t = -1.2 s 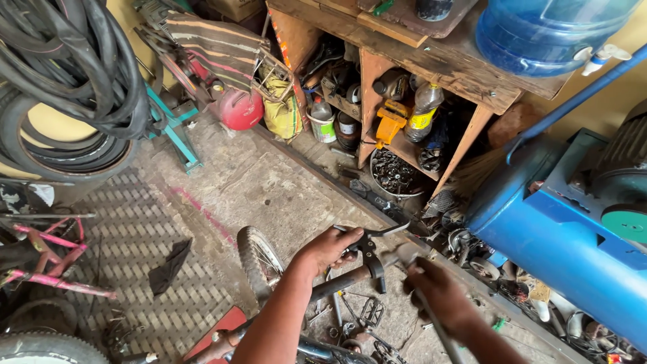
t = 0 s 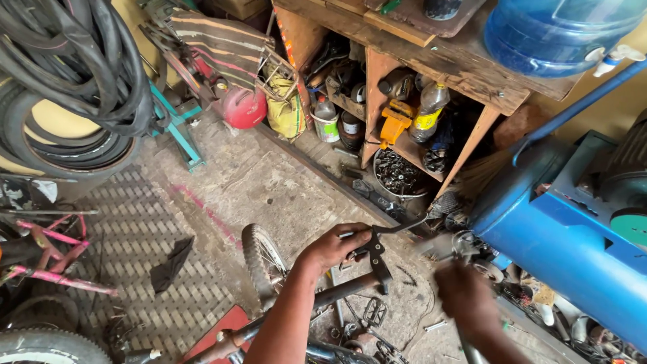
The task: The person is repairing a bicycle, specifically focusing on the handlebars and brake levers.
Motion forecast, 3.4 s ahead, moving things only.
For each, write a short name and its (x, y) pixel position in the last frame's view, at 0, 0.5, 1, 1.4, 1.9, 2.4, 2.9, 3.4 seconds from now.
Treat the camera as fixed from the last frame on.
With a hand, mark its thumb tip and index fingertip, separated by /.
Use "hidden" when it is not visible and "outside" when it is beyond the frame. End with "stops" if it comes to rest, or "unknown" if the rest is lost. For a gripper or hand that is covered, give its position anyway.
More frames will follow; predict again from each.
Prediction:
metal claw hammer: (445, 257) (433, 260) (425, 269) (427, 259) (378, 212) (357, 236) (292, 268) (315, 293)
black brake lever: (375, 249) (376, 249) (382, 248) (378, 248) (351, 209) (358, 192) (405, 215) (394, 244)
left hand: (366, 237)/(370, 242) (373, 241)/(373, 236) (375, 243)/(372, 236) (373, 245)/(374, 234) (349, 208)/(366, 207) (353, 221)/(357, 211) (322, 261)/(317, 249) (333, 294)/(325, 286)
right hand: (438, 265)/(433, 270) (435, 268)/(432, 272) (432, 269)/(438, 277) (417, 270)/(417, 275) (387, 234)/(387, 206) (370, 235)/(369, 216) (400, 238)/(397, 217) (387, 249)/(382, 232)

